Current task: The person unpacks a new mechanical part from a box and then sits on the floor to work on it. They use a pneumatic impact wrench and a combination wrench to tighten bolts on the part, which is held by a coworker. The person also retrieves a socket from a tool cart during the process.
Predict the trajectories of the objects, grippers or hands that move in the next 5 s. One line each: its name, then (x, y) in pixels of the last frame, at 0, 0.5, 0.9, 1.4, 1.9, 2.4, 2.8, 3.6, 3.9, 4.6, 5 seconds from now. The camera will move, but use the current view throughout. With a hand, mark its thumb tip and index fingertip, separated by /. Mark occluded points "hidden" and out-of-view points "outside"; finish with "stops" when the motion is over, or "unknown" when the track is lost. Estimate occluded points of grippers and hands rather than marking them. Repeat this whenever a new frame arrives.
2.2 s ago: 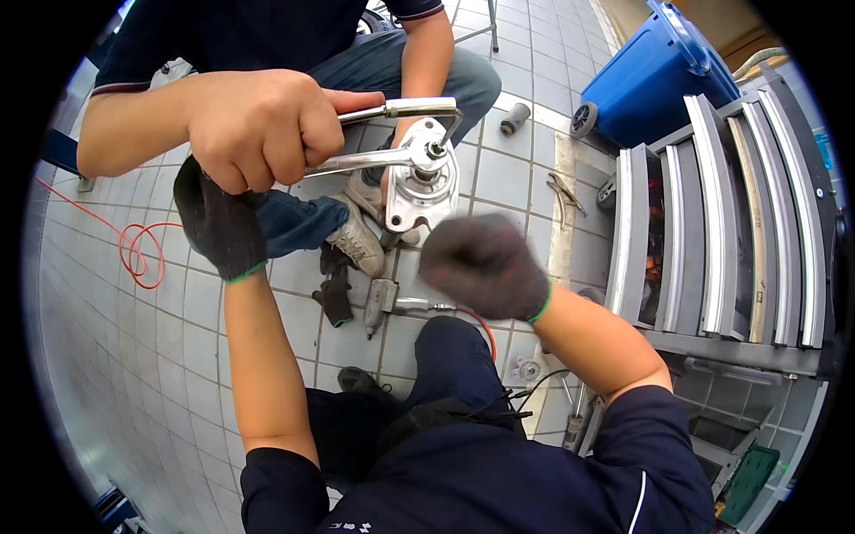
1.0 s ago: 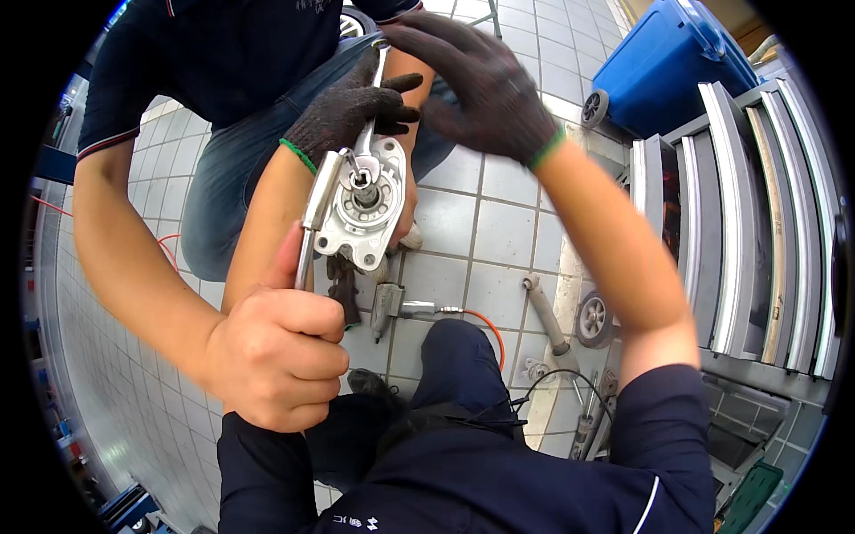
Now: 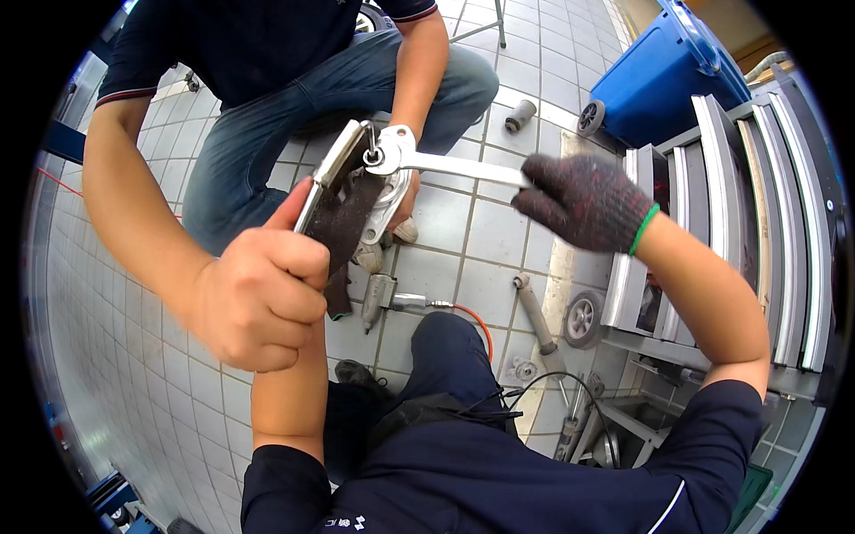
silver combination wrench: (474, 170) (382, 277) (373, 273) (417, 253) (451, 242) (467, 151) (459, 193) (440, 248) (425, 253) (396, 279) (387, 288)
shock absorber with silver top mount: (387, 194) (366, 198) (368, 195) (367, 192) (378, 188) (377, 178) (392, 180) (383, 181) (378, 179) (378, 171) (381, 172)
small steel socket: (373, 158) (334, 173) (335, 171) (348, 160) (363, 155) (358, 147) (377, 147) (364, 159) (359, 155) stops
left hand: (200, 222)/(225, 244) (259, 316)/(242, 305) (251, 277)/(238, 283) (278, 304)/(249, 293) (306, 205)/(298, 181) (377, 177)/(361, 140) (388, 179)/(378, 145) (399, 208)/(364, 170) (388, 206)/(362, 164) (374, 202)/(345, 163) (371, 203)/(346, 176)
right hand: (521, 200)/(538, 185) (365, 322)/(363, 327) (370, 297)/(358, 313) (416, 286)/(399, 278) (456, 273)/(453, 273) (486, 186)/(488, 157) (472, 224)/(479, 215) (475, 271)/(440, 278) (462, 296)/(422, 277) (400, 320)/(382, 285) (383, 331)/(369, 289)

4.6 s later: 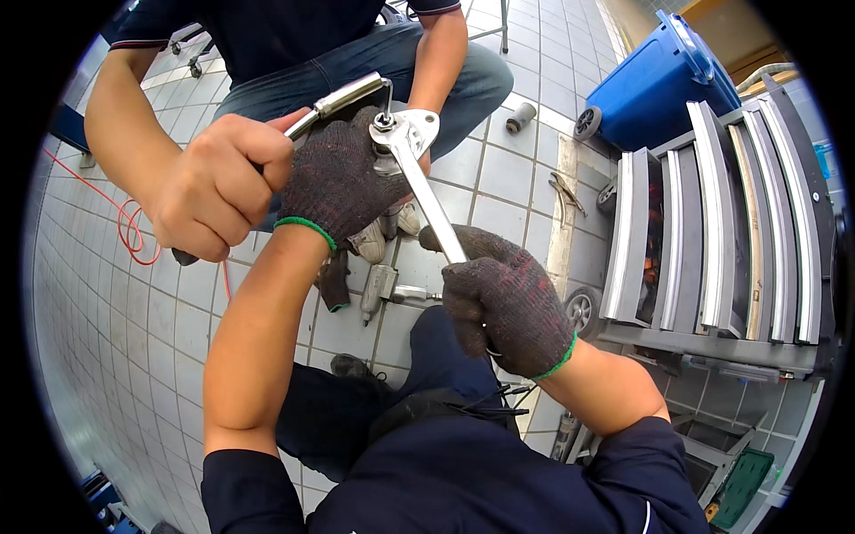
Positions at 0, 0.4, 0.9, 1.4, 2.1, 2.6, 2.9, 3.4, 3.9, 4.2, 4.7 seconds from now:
silver combination wrench: (444, 234) (433, 243) (419, 244) (408, 247) (393, 251) (382, 254) (390, 250) (510, 214) (521, 242) (513, 224) (520, 159)
shock absorber with silver top mount: (401, 150) (404, 151) (405, 149) (403, 149) (399, 152) (392, 151) (395, 150) (407, 147) (432, 166) (421, 164) (428, 159)
small steel socket: (385, 123) (385, 124) (385, 124) (382, 123) (377, 125) (369, 124) (372, 123) (392, 125) (417, 133) (405, 122) (421, 121)
left hand: (409, 169)/(381, 130) (405, 171)/(379, 144) (397, 166)/(375, 136) (390, 164)/(371, 133) (389, 168)/(370, 132) (387, 171)/(365, 131) (390, 173)/(365, 132) (417, 160)/(386, 127) (428, 148)/(419, 134) (420, 146)/(413, 125) (412, 135)/(418, 97)
right hand: (451, 271)/(424, 243) (431, 285)/(409, 247) (412, 298)/(397, 254) (398, 299)/(389, 258) (376, 295)/(374, 257) (360, 319)/(358, 287) (377, 320)/(372, 299) (536, 266)/(509, 245) (532, 289)/(517, 266) (528, 276)/(517, 248) (547, 193)/(538, 162)

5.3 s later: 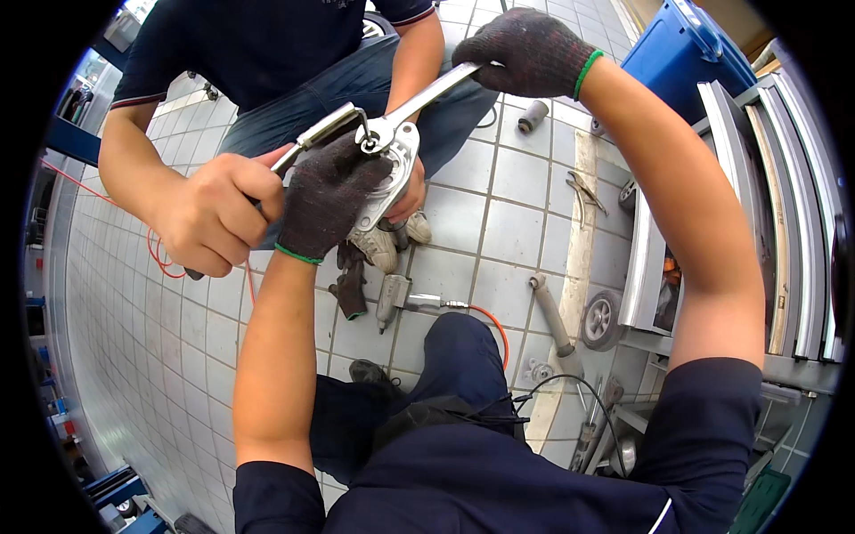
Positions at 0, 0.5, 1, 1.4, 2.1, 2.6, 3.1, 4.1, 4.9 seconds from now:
silver combination wrench: (430, 96) (453, 136) (482, 162) (469, 166) (467, 187) (453, 195) (462, 207) (527, 159) (509, 305)
shock absorber with silver top mount: (387, 176) (397, 175) (424, 172) (430, 172) (429, 171) (421, 173) (416, 181) (388, 163) (357, 182)
L-shaped hex key: (363, 121) (363, 121) (363, 121) (363, 121) (363, 121) (363, 121) (362, 112) (359, 93) (286, 344)
small steel socket: (370, 142) (373, 146) (400, 154) (402, 153) (399, 157) (388, 158) (384, 145) (375, 115) (300, 357)
left hand: (384, 169)/(382, 152) (395, 178)/(386, 145) (414, 184)/(401, 157) (420, 181)/(411, 157) (415, 196)/(411, 175) (399, 200)/(399, 181) (399, 206)/(375, 173) (388, 130)/(386, 116) (322, 357)/(325, 337)
right hand: (480, 68)/(468, 59) (492, 145)/(505, 129) (526, 175)/(527, 182) (544, 181)/(512, 173) (529, 211)/(497, 191) (519, 238)/(487, 204) (517, 236)/(501, 202) (519, 214)/(514, 207) (514, 330)/(515, 321)

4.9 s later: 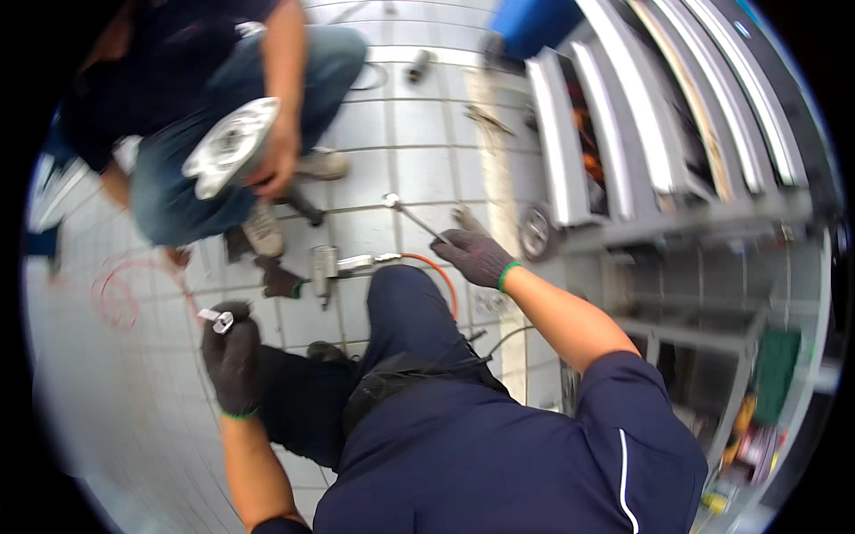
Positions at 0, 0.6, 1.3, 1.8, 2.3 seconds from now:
silver combination wrench: (425, 227) (765, 290) hidden hidden hidden
L-shaped hex key: (210, 315) (554, 389) hidden hidden hidden
small steel socket: (223, 322) (587, 424) hidden hidden hidden
left hand: (242, 313)/(242, 295) (600, 458)/(596, 419) unknown
right hand: (438, 249)/(438, 244) (768, 310)/(754, 288) unknown

